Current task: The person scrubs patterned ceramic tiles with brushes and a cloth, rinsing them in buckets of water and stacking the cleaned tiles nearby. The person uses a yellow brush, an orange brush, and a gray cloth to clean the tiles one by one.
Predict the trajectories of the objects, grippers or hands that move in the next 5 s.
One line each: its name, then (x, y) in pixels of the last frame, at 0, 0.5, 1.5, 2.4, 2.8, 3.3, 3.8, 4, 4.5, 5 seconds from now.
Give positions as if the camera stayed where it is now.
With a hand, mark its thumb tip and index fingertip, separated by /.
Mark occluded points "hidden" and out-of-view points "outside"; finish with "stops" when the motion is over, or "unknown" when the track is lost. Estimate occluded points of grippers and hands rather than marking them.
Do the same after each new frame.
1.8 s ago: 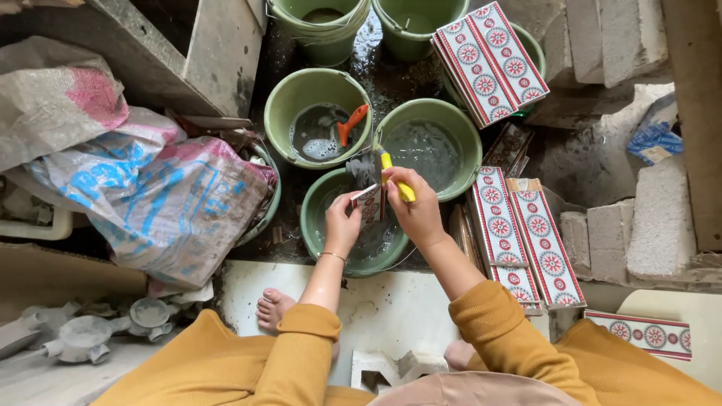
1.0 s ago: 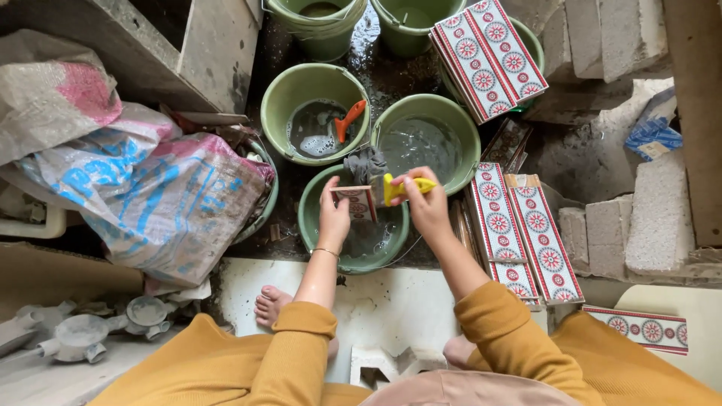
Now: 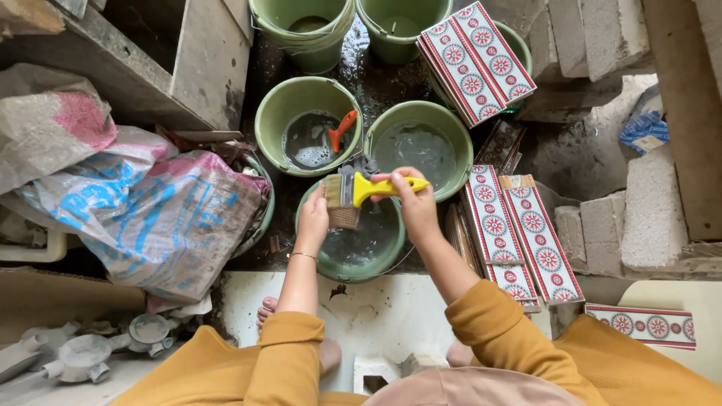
red and white patterned ceramic tile: (342, 214) (341, 226) (334, 221) (326, 210) (331, 216) (328, 214) (332, 219) (341, 224) (333, 216) (329, 227)
yellow-handled brush: (370, 188) (363, 207) (369, 213) (372, 216) (366, 207) (375, 217) (367, 207) (362, 203) (364, 213) (352, 210)
left hand: (325, 198)/(327, 183) (310, 192)/(326, 196) (330, 206)/(326, 205) (310, 192)/(306, 191) (309, 193)/(306, 192) (311, 194)/(308, 194) (323, 201)/(319, 199) (325, 194)/(326, 199) (314, 195)/(327, 194) (304, 197)/(322, 189)
right hand: (395, 175)/(391, 178) (382, 194)/(379, 198) (380, 206)/(380, 206) (374, 211)/(376, 208) (379, 194)/(379, 193) (379, 219)/(380, 215) (375, 197)/(375, 198) (371, 193)/(370, 191) (372, 216)/(372, 212) (373, 202)/(373, 199)

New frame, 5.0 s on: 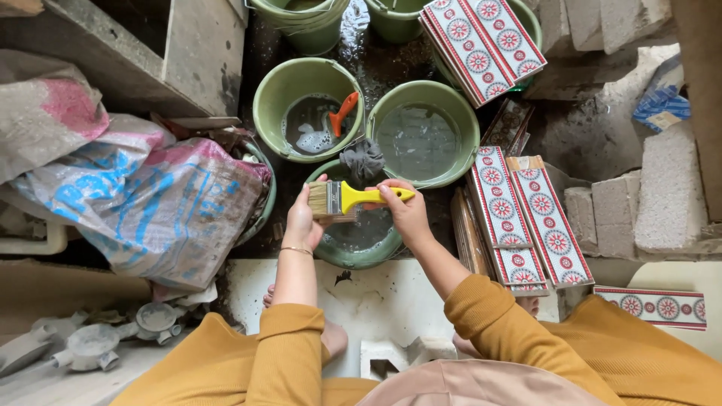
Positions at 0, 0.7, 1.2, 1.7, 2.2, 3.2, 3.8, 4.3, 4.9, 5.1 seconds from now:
red and white patterned ceramic tile: (332, 214) (332, 210) (337, 207) (338, 210) (325, 181) stops
yellow-handled brush: (354, 197) (368, 208) (371, 205) (356, 194) (401, 163) (359, 216) (340, 169) (326, 188) (328, 197) (372, 154)
left hand: (305, 185)/(324, 176) (308, 191)/(311, 187) (327, 201)/(318, 187) (330, 195)/(328, 185) (310, 162)/(322, 143) (301, 249)/(326, 224) (331, 219)/(303, 169) (330, 218)/(306, 172) stops
right hand: (376, 188)/(376, 186) (376, 210)/(375, 205) (375, 215)/(376, 210) (368, 185)/(368, 181) (427, 145)/(428, 146) (358, 212)/(358, 206) (351, 172)/(346, 166) (338, 195)/(332, 186) (344, 211)/(333, 203) (385, 162)/(380, 159)

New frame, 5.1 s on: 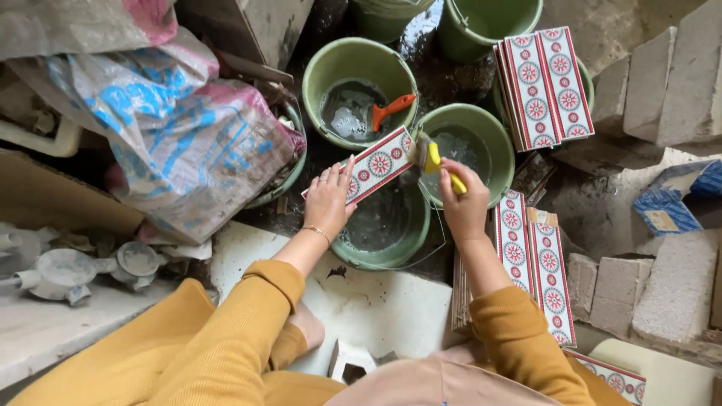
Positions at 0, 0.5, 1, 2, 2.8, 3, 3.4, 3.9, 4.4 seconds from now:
red and white patterned ceramic tile: (364, 170) (367, 165) (366, 170) (389, 167) (378, 169) stops
yellow-handled brush: (434, 161) (378, 195) (418, 158) (495, 153) (420, 170) (497, 158) (429, 177) (445, 154) (399, 173)
left hand: (355, 207)/(351, 159) (353, 208)/(350, 165) (354, 207)/(351, 167) (390, 138)/(324, 153) (359, 182)/(342, 188) (381, 192)/(367, 198) (375, 191)/(360, 154) stops
right hand: (445, 173)/(441, 168) (388, 218)/(389, 211) (424, 175)/(422, 167) (525, 163)/(521, 162) (430, 180)/(430, 171) (510, 164)/(508, 159) (440, 186)/(439, 179) (460, 159)/(457, 155) (408, 179)/(407, 171)

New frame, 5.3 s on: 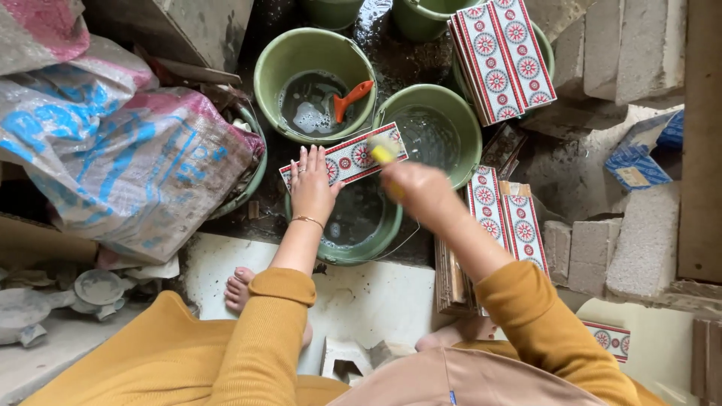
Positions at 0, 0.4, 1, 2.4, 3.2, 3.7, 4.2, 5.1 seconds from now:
red and white patterned ceramic tile: (345, 161) (346, 163) (343, 163) (414, 143) (407, 146) (404, 146) (406, 147) (419, 131)
yellow-handled brush: (384, 156) (381, 168) (383, 141) (372, 206) stops
left hand: (343, 186)/(321, 150) (342, 185)/(322, 149) (341, 187)/(320, 150) (394, 174)/(402, 130) (401, 167)/(400, 133) (400, 165)/(399, 126) (401, 168)/(394, 122) (417, 133)/(422, 123)
right hand: (393, 185)/(387, 176) (392, 198)/(386, 190) (389, 161)/(384, 150) (454, 158)/(452, 149) (452, 128)/(453, 129) (452, 131)/(449, 133) (447, 136)/(443, 133) (438, 136)/(437, 122)

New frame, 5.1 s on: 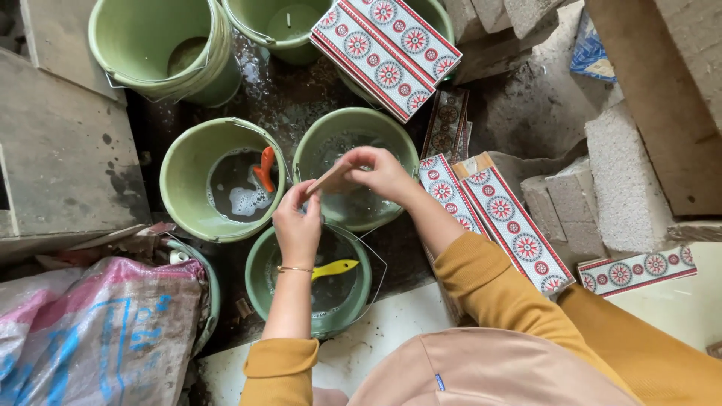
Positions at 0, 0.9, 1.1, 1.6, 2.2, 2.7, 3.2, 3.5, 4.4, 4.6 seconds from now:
red and white patterned ceramic tile: (331, 177) (322, 178) (315, 176) (325, 179) (340, 169) (376, 143) (389, 163) (404, 149) (326, 186) (308, 194)
left hand: (320, 191)/(318, 180) (308, 189)/(301, 180) (310, 184)/(302, 175) (306, 182)/(304, 168) (338, 177)/(337, 164) (354, 173)/(336, 147) (381, 187)/(366, 173) (417, 158)/(392, 129) (299, 196)/(290, 188) (285, 197)/(279, 194)
right hand: (348, 177)/(339, 164) (369, 159)/(358, 156) (343, 159)/(328, 149) (346, 159)/(338, 147) (339, 205)/(339, 145) (395, 137)/(389, 108) (399, 154)/(402, 138) (460, 136)/(458, 129) (393, 158)/(379, 155) (386, 158)/(393, 165)

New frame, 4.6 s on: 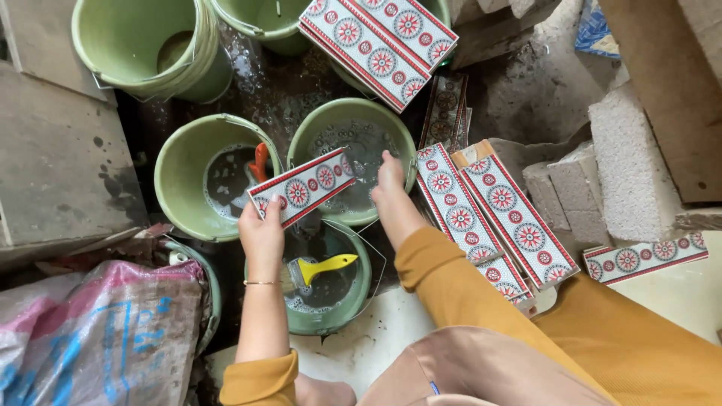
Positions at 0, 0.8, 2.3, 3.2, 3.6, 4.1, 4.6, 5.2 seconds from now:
red and white patterned ceramic tile: (302, 189) (310, 196) (325, 174) (386, 156) (401, 141) (361, 148) (352, 156) (358, 163)
left hand: (279, 194)/(273, 191) (265, 210)/(283, 211) (392, 170)/(378, 131) (390, 172)/(360, 160) (352, 131)/(314, 130) (289, 137)/(295, 130) (295, 146)/(299, 135) (333, 176)/(249, 142)
right hand: (383, 149)/(391, 156) (355, 139)/(355, 129) (394, 143)/(378, 145) (430, 135)/(421, 142) (461, 110)/(446, 118) (431, 141)/(435, 105) (393, 165)/(384, 142) (392, 170)/(390, 158)

